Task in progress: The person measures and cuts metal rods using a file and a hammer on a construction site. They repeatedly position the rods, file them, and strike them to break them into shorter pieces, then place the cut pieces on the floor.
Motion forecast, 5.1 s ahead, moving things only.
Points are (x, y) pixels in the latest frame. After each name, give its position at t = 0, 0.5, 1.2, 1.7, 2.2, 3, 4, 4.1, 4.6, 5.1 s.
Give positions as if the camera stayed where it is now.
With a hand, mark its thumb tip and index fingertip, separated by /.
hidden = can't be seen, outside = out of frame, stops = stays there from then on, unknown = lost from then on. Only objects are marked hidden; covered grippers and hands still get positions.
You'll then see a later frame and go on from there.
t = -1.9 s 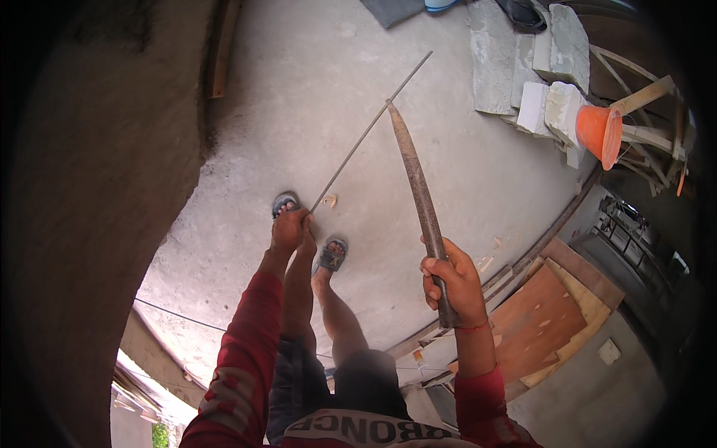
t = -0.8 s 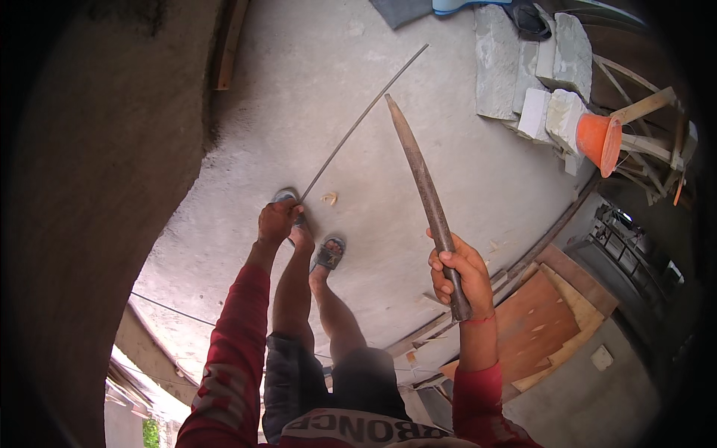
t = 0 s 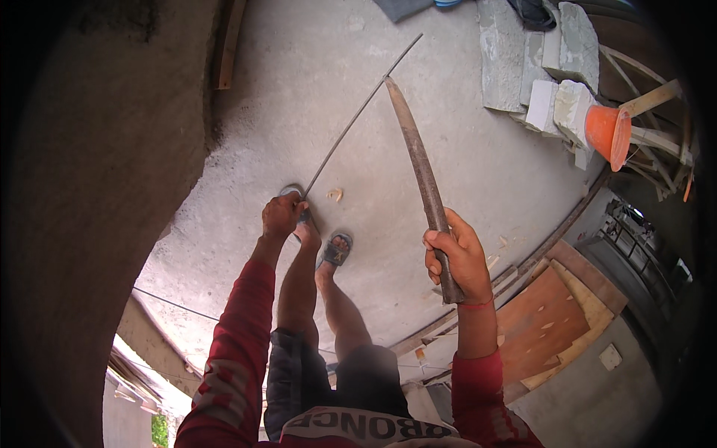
long thin metal rod: (335, 147) (333, 145) (334, 152) (329, 159) (327, 161) (309, 162) (326, 193) (327, 194) (315, 188) (319, 193)
rusty rebar bending tool: (427, 185) (419, 189) (418, 220) (389, 250) (368, 252) (376, 246) (394, 281) (392, 281) (363, 272) (408, 259)
left hand: (306, 204)/(299, 202) (304, 201)/(298, 202) (301, 206)/(299, 208) (303, 204)/(301, 198) (303, 201)/(301, 205) (293, 192)/(292, 200) (322, 207)/(318, 209) (324, 207)/(318, 208) (311, 201)/(305, 201) (315, 206)/(309, 206)
right hand: (432, 231)/(425, 216) (418, 236)/(415, 222) (434, 275)/(425, 255) (407, 314)/(401, 292) (368, 319)/(368, 299) (387, 306)/(377, 279) (399, 339)/(397, 317) (399, 341)/(396, 318) (359, 334)/(362, 315) (413, 319)/(407, 290)

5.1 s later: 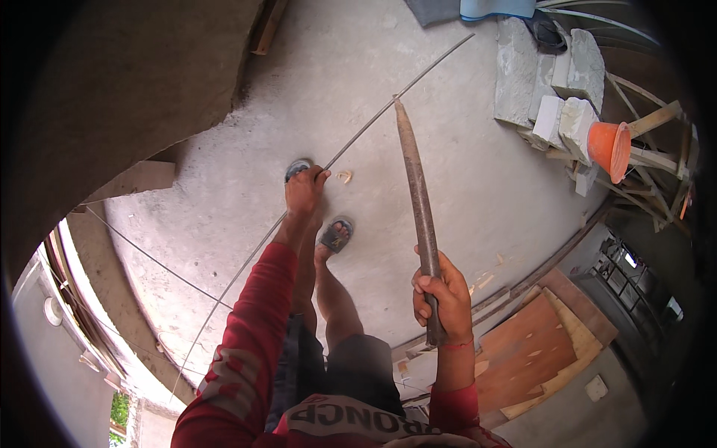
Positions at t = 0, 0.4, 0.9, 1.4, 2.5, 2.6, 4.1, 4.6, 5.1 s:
long thin metal rod: (334, 160) (337, 171) (332, 166) (328, 172) (312, 178) (312, 174) (373, 185) (372, 198) (388, 226)
rusty rebar bending tool: (422, 213) (439, 217) (414, 222) (448, 204) (427, 151) (426, 143) (481, 156) (540, 139) (545, 109)
left hand: (328, 171)/(322, 173) (334, 181)/(329, 184) (328, 175)/(322, 180) (325, 180)/(318, 186) (307, 188)/(304, 182) (306, 189)/(303, 185) (366, 201)/(352, 207) (347, 237)/(340, 253) (359, 261)/(350, 273)
right hand: (424, 276)/(418, 250) (438, 283)/(432, 257) (388, 285)/(390, 268) (448, 253)/(438, 229) (456, 230)/(445, 211) (456, 224)/(445, 207) (490, 179)/(487, 172) (539, 147)/(536, 144) (551, 123)/(550, 119)

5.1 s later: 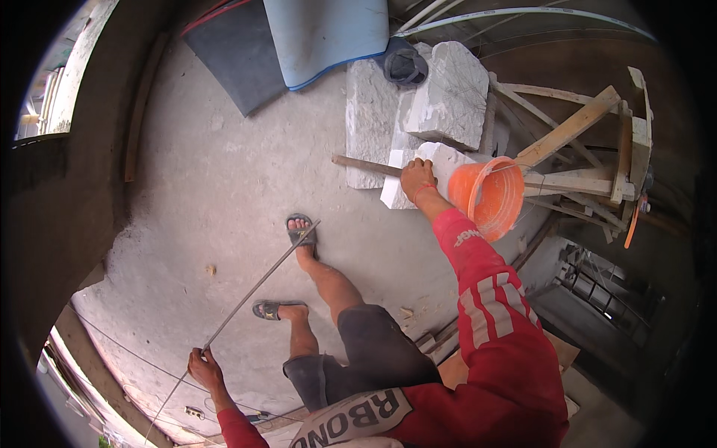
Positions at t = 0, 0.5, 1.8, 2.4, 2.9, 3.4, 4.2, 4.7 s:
long thin metal rod: (230, 317) (226, 334) outside outside outside outside (136, 447) (129, 441)
rusty rebar bending tool: (383, 169) (344, 214) hidden hidden hidden hidden hidden hidden
left hand: (205, 347)/(202, 354) (222, 345)/(217, 348) (166, 440)/(163, 437) outside/(156, 439) (147, 446)/(144, 442) outside outside outside
right hand: (410, 176)/(412, 170) (317, 340)/(307, 331) (156, 434)/(156, 422) (151, 446)/(155, 446) outside/(150, 445) outside (148, 445)/(150, 443) (142, 438)/(144, 437)

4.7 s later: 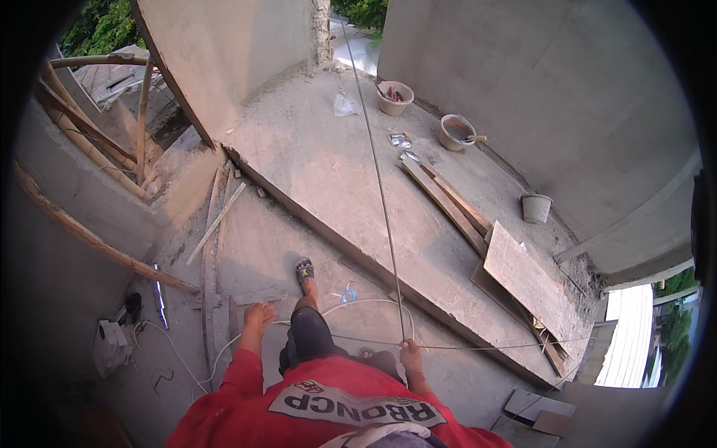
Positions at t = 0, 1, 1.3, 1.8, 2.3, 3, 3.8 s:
long thin metal rod: (387, 218) (380, 94) (376, 79) (368, 60) (344, 87) (362, 61) (384, 50)
left hand: (262, 303)/(267, 304) (372, 98)/(377, 109) (312, 105)/(310, 113) (232, 108)/(229, 115) (294, 30)/(290, 38) (308, 23)/(306, 28) (379, 21)/(380, 26)
right hand: (405, 343)/(400, 345) (373, 194)/(368, 197) (369, 137)/(365, 140) (358, 80)/(354, 82) (352, 59)/(351, 63) (355, 76)/(351, 80) (358, 85)/(358, 93)

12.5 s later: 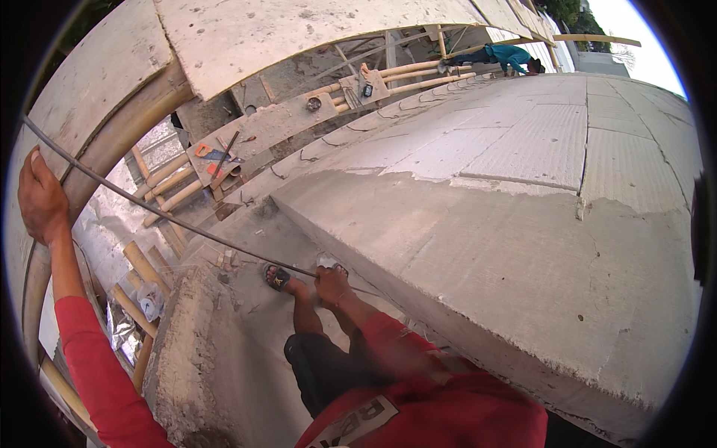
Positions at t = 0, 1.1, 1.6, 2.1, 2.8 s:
long thin metal rod: (207, 235) (226, 244) stops
right hand: (312, 281)/(321, 276) (488, 404)/(474, 413) outside outside outside

